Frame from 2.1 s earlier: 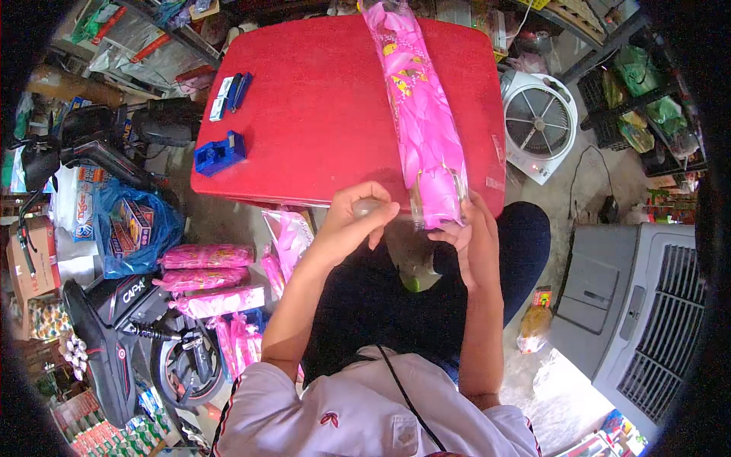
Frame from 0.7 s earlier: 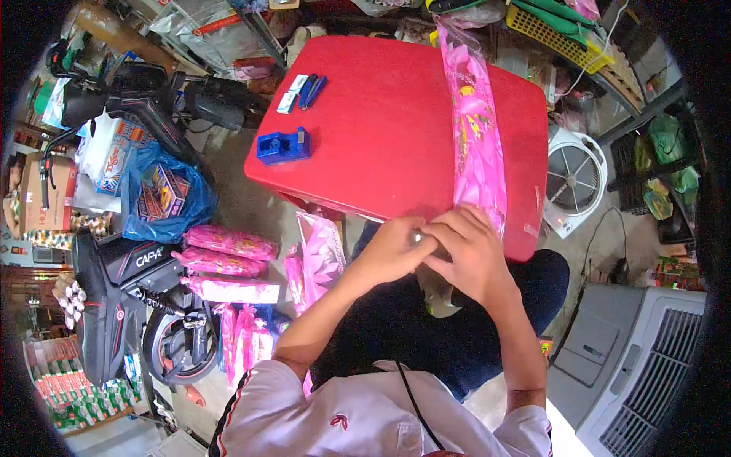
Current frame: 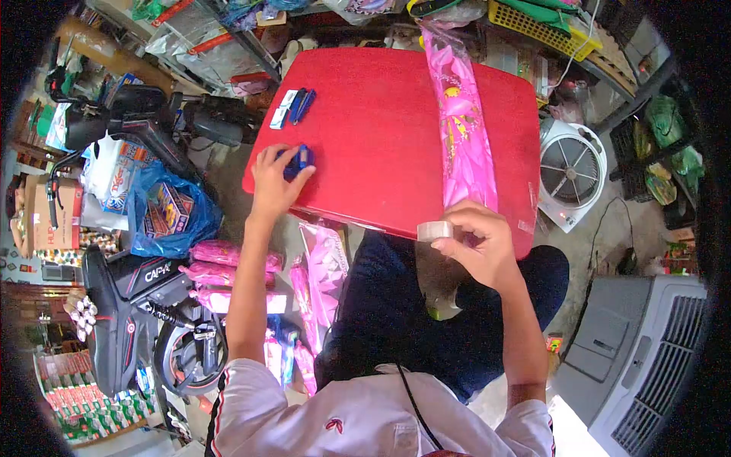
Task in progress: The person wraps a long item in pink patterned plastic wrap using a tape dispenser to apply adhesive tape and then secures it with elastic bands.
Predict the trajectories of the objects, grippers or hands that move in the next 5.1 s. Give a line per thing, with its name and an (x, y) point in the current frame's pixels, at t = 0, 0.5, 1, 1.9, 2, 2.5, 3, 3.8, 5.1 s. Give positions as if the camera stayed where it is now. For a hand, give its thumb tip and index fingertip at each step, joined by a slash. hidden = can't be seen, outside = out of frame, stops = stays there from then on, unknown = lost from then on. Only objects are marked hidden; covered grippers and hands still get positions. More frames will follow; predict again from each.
roll of clear tape: (434, 231) (428, 226) (418, 225) (413, 200) (414, 199) (411, 192) (413, 190) (405, 193) (381, 186)
blue tape dispenser: (292, 162) (401, 195) (431, 206) stops
left hand: (313, 171)/(299, 150) (393, 209)/(391, 191) (431, 227)/(421, 233) (425, 184)/(421, 208) (430, 184)/(420, 206) (429, 201)/(408, 197) (430, 200)/(407, 194) (421, 200)/(411, 201) (407, 194)/(392, 194)
right hand: (435, 245)/(441, 227) (429, 242)/(434, 223) (423, 237)/(427, 220) (447, 214)/(452, 207) (448, 213)/(455, 206) (454, 206)/(460, 202) (450, 204)/(459, 199) (451, 204)/(456, 198) (433, 203)/(441, 200)

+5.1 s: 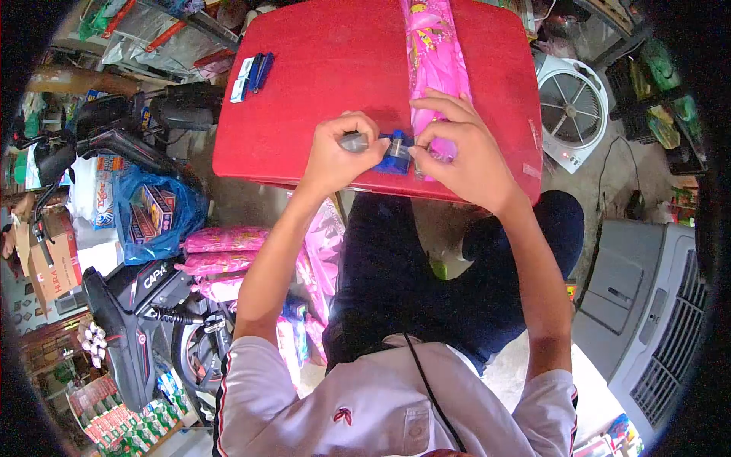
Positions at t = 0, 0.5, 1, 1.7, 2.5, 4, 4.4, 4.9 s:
roll of clear tape: (354, 142) (345, 139) (339, 139) (357, 177) (385, 182) (277, 133) stops
left hand: (386, 145)/(368, 149) (376, 139)/(363, 146) (370, 132)/(358, 142) (378, 185)/(379, 176) (416, 187)/(405, 172) (372, 156)/(369, 148) (429, 157)/(430, 172) (427, 157)/(432, 174)
right hand: (418, 153)/(428, 148) (406, 151)/(418, 144) (410, 152)/(421, 148) (429, 174)/(429, 153) (464, 176)/(470, 176) (479, 129)/(484, 102) (425, 75)/(445, 33) (427, 77)/(444, 34)

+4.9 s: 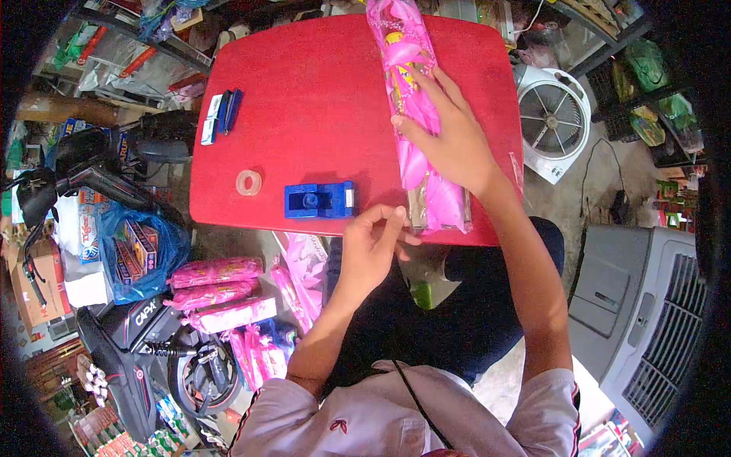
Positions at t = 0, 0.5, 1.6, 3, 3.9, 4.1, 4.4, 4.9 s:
long package in pink patterned plastic wrap: (416, 103) (417, 103) (416, 103) (405, 107) (393, 120) (392, 135) (401, 163) (405, 184)
left hand: (401, 210)/(407, 224) (407, 212)/(404, 231) (418, 249)/(408, 212) (445, 171)/(376, 134) (413, 261)/(405, 263) (414, 290)/(407, 292) (414, 330)/(407, 328) (387, 264)/(405, 246)
right hand: (400, 123)/(418, 70) (401, 121)/(418, 71) (404, 121)/(422, 71) (454, 89)/(446, 78) (485, 248)/(492, 237) (477, 241)/(482, 212) (444, 291)/(467, 241) (425, 327)/(444, 279)

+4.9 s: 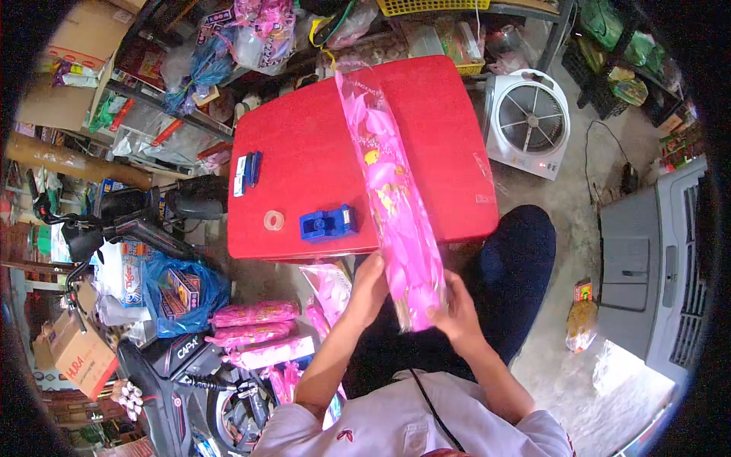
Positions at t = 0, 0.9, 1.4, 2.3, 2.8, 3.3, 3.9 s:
long package in pink patterned plastic wrap: (395, 202) (362, 211) (317, 225) (292, 234) (338, 229) (339, 222) (433, 248)
left hand: (379, 258)/(397, 248) (347, 204)/(324, 170) (218, 199)/(224, 154) (309, 296)/(332, 241) (290, 268)/(368, 227) (341, 261)/(342, 225) (379, 293)/(434, 288)
right hand: (422, 312)/(436, 271) (418, 359)/(425, 313) (411, 342)/(423, 309) (421, 336)/(439, 301) (402, 361)/(402, 317) (408, 336)/(416, 293) (481, 209)/(412, 157)

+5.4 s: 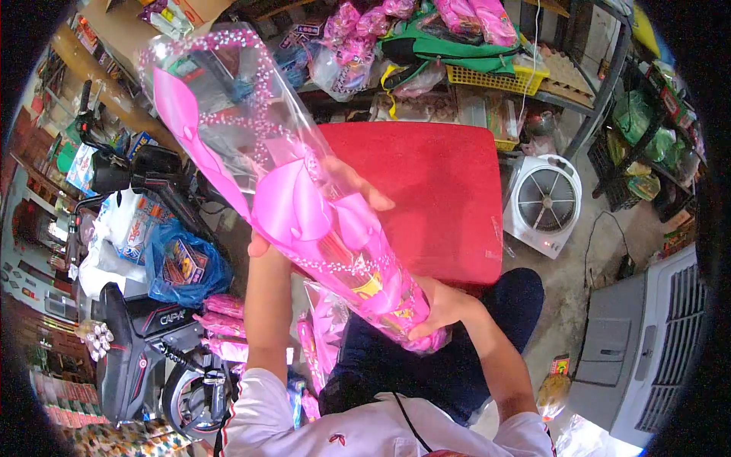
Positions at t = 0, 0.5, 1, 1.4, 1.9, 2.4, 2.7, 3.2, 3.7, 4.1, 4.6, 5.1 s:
long package in pink patterned plastic wrap: (333, 238) (335, 259) (353, 228) (357, 217) (349, 222) (346, 227) (344, 231) (344, 230) (342, 228) (348, 227) (344, 229) (350, 219)
left hand: (239, 254)/(352, 175) (268, 243)/(314, 225) (208, 192)/(306, 116) (374, 219)/(356, 181) (351, 195)/(355, 149) (342, 187)/(350, 181) (335, 179)/(338, 188) (333, 167)/(344, 178) (311, 152)/(315, 178) (314, 150)/(326, 175) (296, 156)/(300, 196) (306, 150)/(333, 160)
right hand: (411, 344)/(383, 286) (410, 345)/(379, 284) (422, 334)/(390, 283) (400, 323)/(385, 270) (394, 322)/(387, 262) (394, 324)/(385, 264) (394, 324)/(384, 264) (394, 320)/(387, 264) (393, 318)/(389, 261) (397, 310)/(401, 256) (395, 312)/(402, 257) (396, 299)/(412, 246)

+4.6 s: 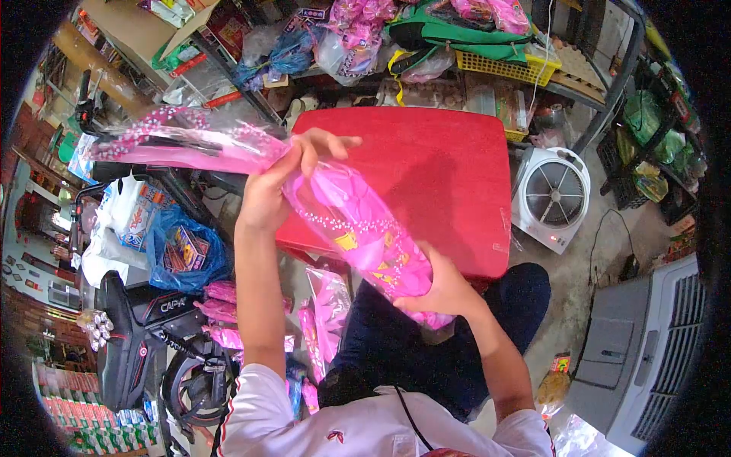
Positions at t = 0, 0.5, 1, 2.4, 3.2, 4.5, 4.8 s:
long package in pink patterned plastic wrap: (346, 217) (353, 207) (352, 208) (316, 219) (320, 222) (310, 232) (289, 268)
left hand: (294, 138)/(298, 181) (306, 132)/(335, 143) (298, 133)/(330, 145) (247, 132)/(299, 138) (265, 142)/(293, 157) (254, 154)/(286, 160) (232, 167)/(254, 204)
right hand: (398, 305)/(406, 247) (399, 292)/(417, 236) (394, 289)/(417, 236) (387, 319)/(391, 254) (387, 291)/(417, 243) (385, 298)/(405, 264) (371, 334)/(375, 280)

